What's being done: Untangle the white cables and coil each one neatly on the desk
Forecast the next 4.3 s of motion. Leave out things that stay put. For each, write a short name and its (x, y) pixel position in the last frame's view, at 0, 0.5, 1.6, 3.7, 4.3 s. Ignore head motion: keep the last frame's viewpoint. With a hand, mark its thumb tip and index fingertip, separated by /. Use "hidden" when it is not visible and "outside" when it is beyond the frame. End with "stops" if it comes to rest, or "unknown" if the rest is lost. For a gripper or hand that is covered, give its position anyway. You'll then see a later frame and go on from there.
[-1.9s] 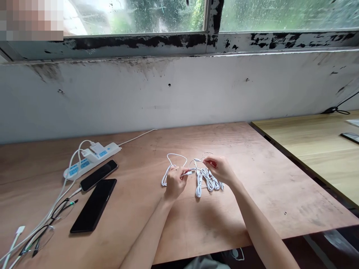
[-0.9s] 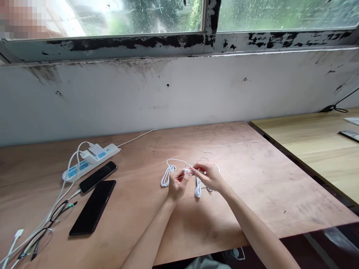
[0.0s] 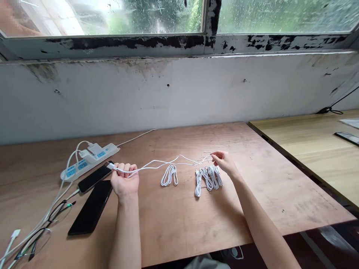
white USB cable: (165, 162) (171, 166) (179, 166) (184, 169) (187, 183)
left hand: (118, 162)/(116, 172) (166, 161)/(169, 166) (178, 163)/(178, 165) (86, 169)/(88, 171) (145, 158)/(146, 160)
right hand: (211, 155)/(210, 157) (181, 173)/(178, 164) (180, 170)/(179, 162) unknown

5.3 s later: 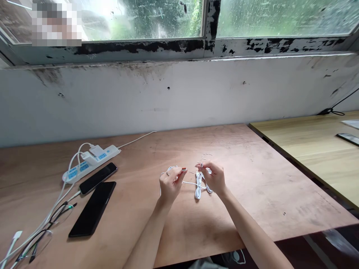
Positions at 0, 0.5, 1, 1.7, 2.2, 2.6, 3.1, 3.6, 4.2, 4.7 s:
white USB cable: (190, 182) (190, 184) (193, 187) (195, 162) (188, 159) (194, 157) (195, 166) (190, 169) (186, 169) (190, 164)
left hand: (186, 172)/(186, 173) (186, 173)/(187, 174) (189, 173)/(188, 179) (191, 171)/(187, 178) (180, 165)/(178, 173) (186, 169)/(183, 175) (192, 177)/(190, 180) (176, 171)/(179, 170) (176, 168)/(176, 172) (177, 168)/(177, 169)
right hand: (200, 168)/(198, 170) (200, 169)/(201, 171) (256, 145)/(253, 145) (245, 143)/(237, 138) (202, 176)/(207, 180) (209, 156)/(206, 161) (214, 151)/(214, 158) (215, 150)/(217, 159) (194, 172)/(190, 172) (201, 160)/(203, 168)

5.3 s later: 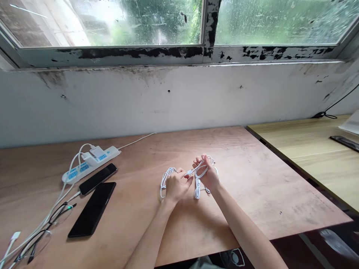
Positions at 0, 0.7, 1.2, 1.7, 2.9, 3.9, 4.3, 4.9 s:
white USB cable: (200, 167) (197, 169) (198, 167) (205, 170) (199, 172) (196, 174) (197, 174) (196, 180)
left hand: (191, 176)/(190, 179) (185, 171)/(183, 173) (190, 174)/(187, 176) (181, 166)/(184, 176) (187, 169)/(192, 174) (197, 179)/(197, 172) (197, 180)/(199, 175) (195, 185)/(195, 180)
right hand: (205, 155)/(204, 160) (192, 172)/(194, 175) (195, 163)/(197, 168) (205, 157)/(204, 159) (201, 160)/(202, 165) (197, 163)/(194, 170) (199, 161)/(200, 163) (193, 166)/(195, 168)

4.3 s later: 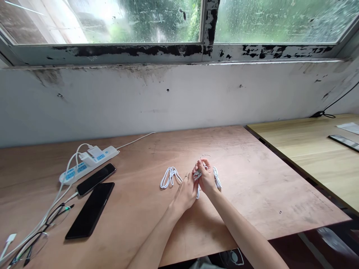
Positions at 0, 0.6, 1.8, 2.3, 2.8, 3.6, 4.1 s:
white USB cable: (197, 174) (195, 180) (199, 184) (187, 168) (184, 167) stops
thin twist tie: hidden hidden hidden (202, 160) (202, 162) (185, 170) (184, 173)
left hand: (196, 180)/(199, 175) (194, 185)/(195, 180) (200, 179)/(200, 192) (186, 170)/(189, 179) (183, 168)/(186, 178) (184, 169)/(185, 177) (180, 166)/(185, 176)
right hand: (199, 161)/(200, 162) (192, 166)/(194, 168) (200, 168)/(200, 172) (208, 153)/(208, 153) (206, 161)/(205, 163) (184, 172)/(184, 174) (183, 175)/(185, 169)

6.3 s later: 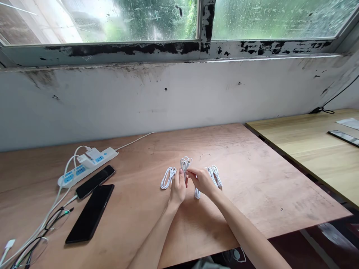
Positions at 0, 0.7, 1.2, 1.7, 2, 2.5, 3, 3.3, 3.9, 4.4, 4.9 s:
left hand: (183, 169)/(186, 179) (182, 168)/(187, 178) (184, 168)/(185, 178) (183, 169)/(185, 176) (183, 168)/(185, 177) (187, 175)/(190, 172) (188, 174)/(191, 174) (185, 171)/(189, 177) (187, 171)/(189, 178) (188, 174)/(190, 171) (187, 171)/(190, 171)
right hand: (187, 172)/(186, 183) (188, 173)/(188, 178) (188, 172)/(189, 177) (184, 176)/(188, 181) (186, 176)/(188, 181) (190, 174)/(188, 177) (191, 174)/(191, 179) (188, 175)/(190, 179) (190, 172)/(190, 178) (189, 171)/(193, 178) (190, 173)/(190, 179)

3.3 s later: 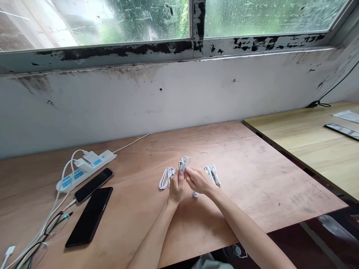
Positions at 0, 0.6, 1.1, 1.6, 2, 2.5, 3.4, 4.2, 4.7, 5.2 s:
white USB cable: (183, 166) (184, 167) (185, 170) (183, 169) (188, 171) (184, 168) (187, 169) (187, 169) (185, 173) (188, 183)
thin twist tie: (184, 171) (185, 170) (187, 172) (184, 170) (188, 174) (186, 170) (188, 173) (187, 171) (187, 174) (190, 183)
left hand: (182, 171)/(186, 176) (184, 170)/(186, 178) (185, 174)/(187, 170) (184, 171)/(188, 171) (185, 175)/(187, 170) (185, 171)/(189, 170) (185, 173)/(187, 170) (185, 174)/(187, 170) (187, 176)/(188, 175) (187, 179)/(185, 185)
right hand: (186, 175)/(187, 179) (188, 172)/(188, 178) (186, 171)/(191, 177) (188, 173)/(188, 178) (187, 171)/(192, 177) (187, 171)/(189, 177) (187, 170)/(191, 176) (187, 172)/(191, 176) (196, 162)/(195, 167) (200, 160)/(199, 164)

